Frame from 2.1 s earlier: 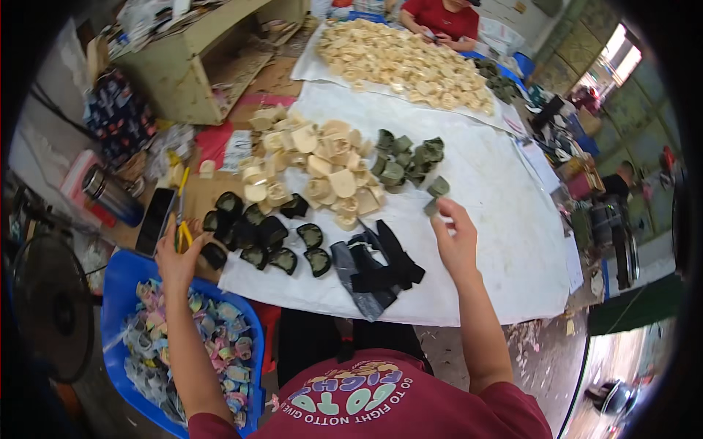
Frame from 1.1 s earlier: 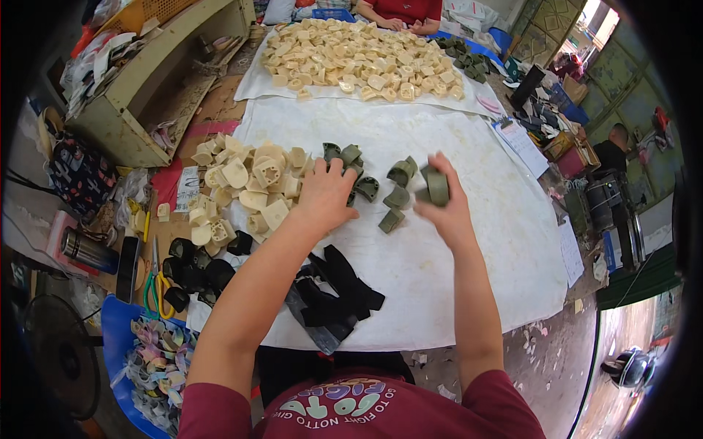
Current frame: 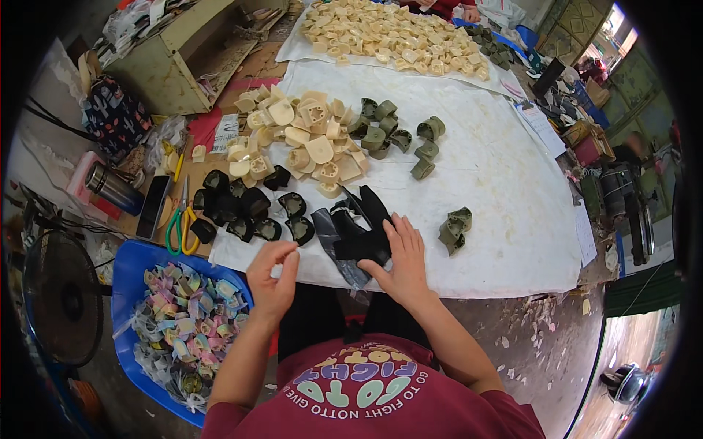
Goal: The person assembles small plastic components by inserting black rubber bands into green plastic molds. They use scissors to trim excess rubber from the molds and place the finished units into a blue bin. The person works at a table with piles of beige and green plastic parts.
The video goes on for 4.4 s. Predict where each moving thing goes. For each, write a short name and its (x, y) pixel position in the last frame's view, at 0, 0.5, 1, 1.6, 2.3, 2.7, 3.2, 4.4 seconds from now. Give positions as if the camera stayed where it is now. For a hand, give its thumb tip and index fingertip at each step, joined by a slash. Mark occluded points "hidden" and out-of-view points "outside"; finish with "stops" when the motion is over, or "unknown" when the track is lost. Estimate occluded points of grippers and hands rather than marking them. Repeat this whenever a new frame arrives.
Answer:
bundle of black strips: (354, 236) (348, 225) (348, 225) (348, 221) (350, 298) (337, 317) stops
left hand: (295, 259)/(295, 248) (348, 265)/(345, 247) (324, 251)/(331, 236) (307, 244)/(325, 237) (270, 278)/(288, 267) (243, 266)/(245, 252) (263, 212)/(254, 189) (317, 237)/(299, 199)
right hand: (362, 264)/(387, 219) (353, 260)/(372, 212) (356, 253)/(367, 215) (361, 254)/(366, 216) (368, 327)/(367, 292) (310, 226)/(312, 196) (300, 183)/(289, 159) (306, 215)/(304, 211)

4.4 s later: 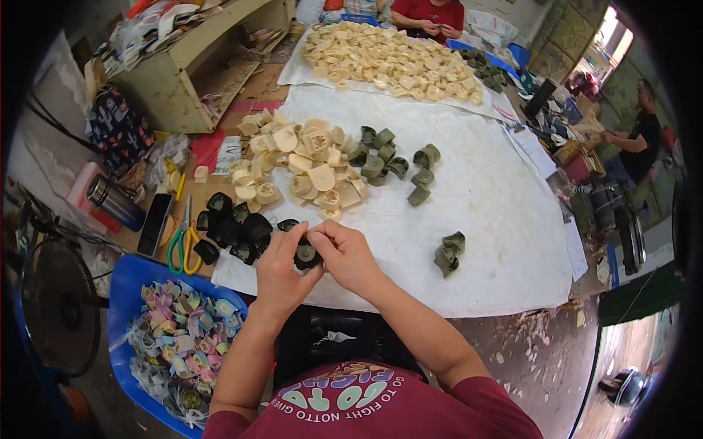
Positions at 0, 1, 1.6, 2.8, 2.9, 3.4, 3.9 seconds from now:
pair of green molds: (425, 165) (419, 163) (387, 249) stops
handful of green molds: (370, 165) (376, 166) (379, 168) (345, 250) (350, 256) stops
handful of green molds: (379, 139) (379, 139) (379, 139) (372, 142) (397, 135) (383, 239) (365, 239)
left hand: (320, 261)/(303, 225) (378, 192)/(379, 153) (378, 187)/(372, 164) (363, 277)/(351, 239) (365, 269)/(353, 231) (363, 268)/(342, 229) (363, 266)/(346, 230)
right hand: (309, 240)/(307, 236) (410, 181)/(425, 140) (391, 273)/(381, 228) (368, 140)/(369, 121) (393, 123)/(400, 114) (384, 256)/(377, 215) (402, 193)/(414, 159)

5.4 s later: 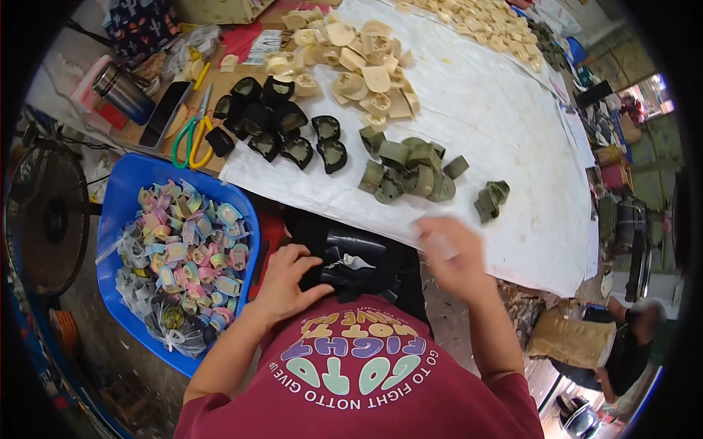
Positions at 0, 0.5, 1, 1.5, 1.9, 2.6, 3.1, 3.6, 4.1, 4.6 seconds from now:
black strip: hidden (391, 259) (399, 219) (380, 233) (393, 230) (393, 217) (377, 225) (376, 224) (382, 213) (441, 194)
green plastic mold: (371, 177) (371, 177) (371, 177) (371, 175) (335, 168) (330, 185) (350, 193) (353, 192) (351, 194) (379, 206)
left hand: (322, 281)/(315, 261) (353, 292)/(356, 274) (391, 238)/(395, 236) (371, 188)/(370, 164) (322, 168)/(334, 148) (327, 189)/(331, 158) (318, 178)/(344, 153) (331, 182)/(335, 148) (362, 204)/(337, 141) (384, 226)/(336, 136)
right hand: (431, 237)/(422, 220) (409, 268)/(408, 260) (409, 229)/(403, 217) (387, 231)/(387, 222) (390, 224)/(392, 215) (399, 218)/(390, 201) (387, 212)/(387, 159) (386, 209)/(395, 146) (390, 203)/(402, 146) (421, 217)/(403, 187)

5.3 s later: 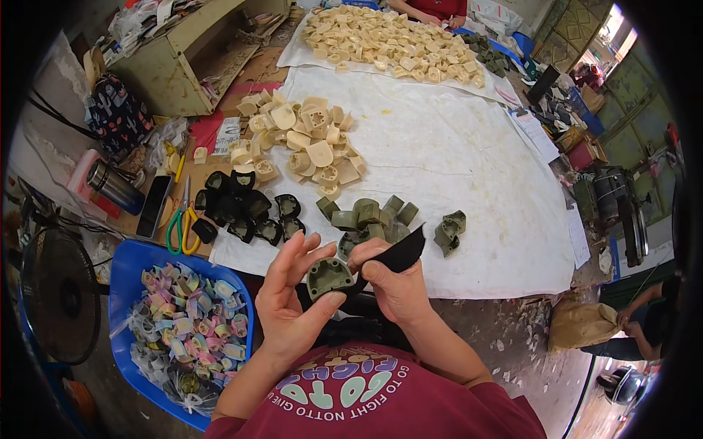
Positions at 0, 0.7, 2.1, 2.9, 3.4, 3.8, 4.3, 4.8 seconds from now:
black strip: (393, 256) (393, 263) (372, 255) (356, 283) (338, 270) (332, 269) (336, 286) (336, 279)
green plastic mold: (328, 278) (332, 267) (338, 270) (336, 289) (335, 283) (333, 282) (333, 295) (335, 290)
left hand: (343, 297)/(297, 232) (344, 292)/(327, 247) (348, 296)/(331, 251) (345, 313)/(343, 273) (346, 304)/(337, 258) (340, 302)/(337, 259) (347, 313)/(345, 267) (337, 310)/(340, 268)
right hand: (365, 269)/(358, 262) (353, 266)/(354, 254) (356, 268)/(355, 256) (351, 273)/(348, 264) (347, 297)/(346, 287) (348, 307)/(350, 297) (348, 307)/(350, 295) (351, 314)/(353, 305)

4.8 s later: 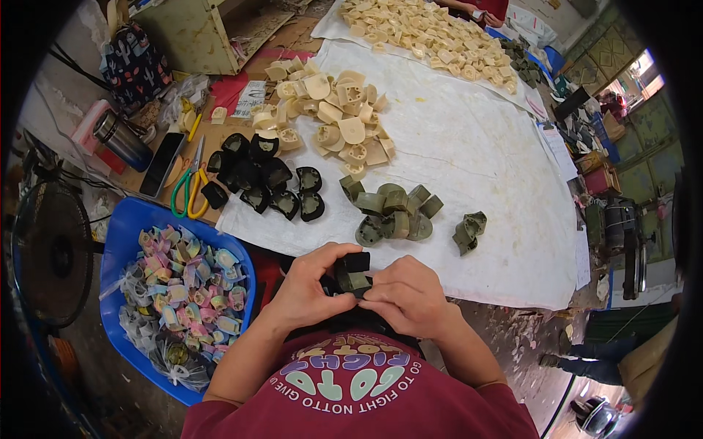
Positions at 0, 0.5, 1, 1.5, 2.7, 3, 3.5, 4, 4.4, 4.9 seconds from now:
black strip: (354, 263) (352, 258) (363, 277) (362, 276) (351, 277) (355, 244) (360, 251) (351, 256) (343, 249) (343, 258)
green plastic mold: (351, 275) (347, 270) (360, 284) (360, 280) (355, 278) (357, 247) (364, 250) (351, 256) (353, 248) (350, 257)
left hand: (350, 296)/(359, 252) (351, 292)/(356, 250) (371, 304)/(376, 261) (363, 296)/(372, 257) (336, 269)/(352, 244) (344, 258)/(363, 238) (368, 272)/(359, 217) (367, 282)/(346, 212) (358, 284)/(338, 213) (330, 280)/(326, 214)
right hand: (366, 303)/(371, 293) (372, 297)/(371, 289) (373, 297)/(376, 289) (364, 291)/(373, 282) (365, 268)/(358, 251) (370, 245)/(368, 221) (383, 219)/(353, 220) (352, 232)/(341, 225) (363, 238)/(342, 228) (355, 247)/(336, 229)

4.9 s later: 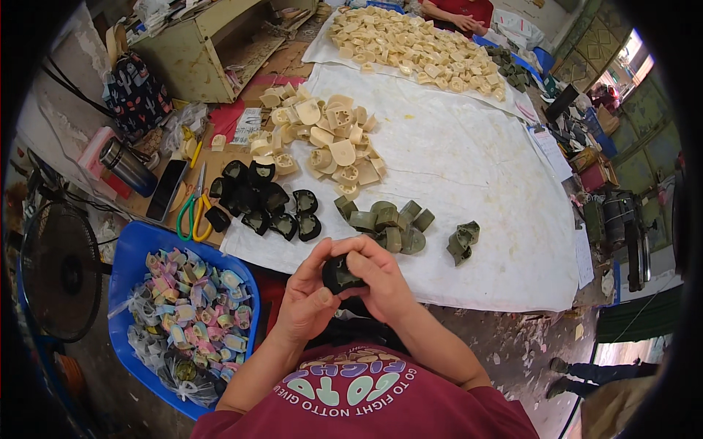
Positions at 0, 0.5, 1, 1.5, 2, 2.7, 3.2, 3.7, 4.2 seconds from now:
black strip: (338, 274) (341, 291) (349, 262) (338, 275) (343, 274) (320, 265) hidden hidden hidden
green plastic mold: (345, 273) (346, 291) (354, 259) (338, 263) (343, 268) (320, 265) hidden hidden hidden
left hand: (327, 295)/(322, 234) (322, 298)/(330, 238) (354, 283)/(336, 239) (312, 274)/(323, 215) (326, 269)/(317, 218) (307, 243)/(320, 234) (225, 187)/(208, 171) (246, 259)/(229, 237) (331, 337)/(329, 326)
right hand: (350, 264)/(331, 248) (339, 282)/(332, 269) (356, 249)/(347, 233) (332, 289)/(342, 210) (328, 283)/(322, 246) (327, 258)/(320, 239) (345, 272)/(340, 257) (378, 319)/(378, 313) (379, 354)/(384, 343)

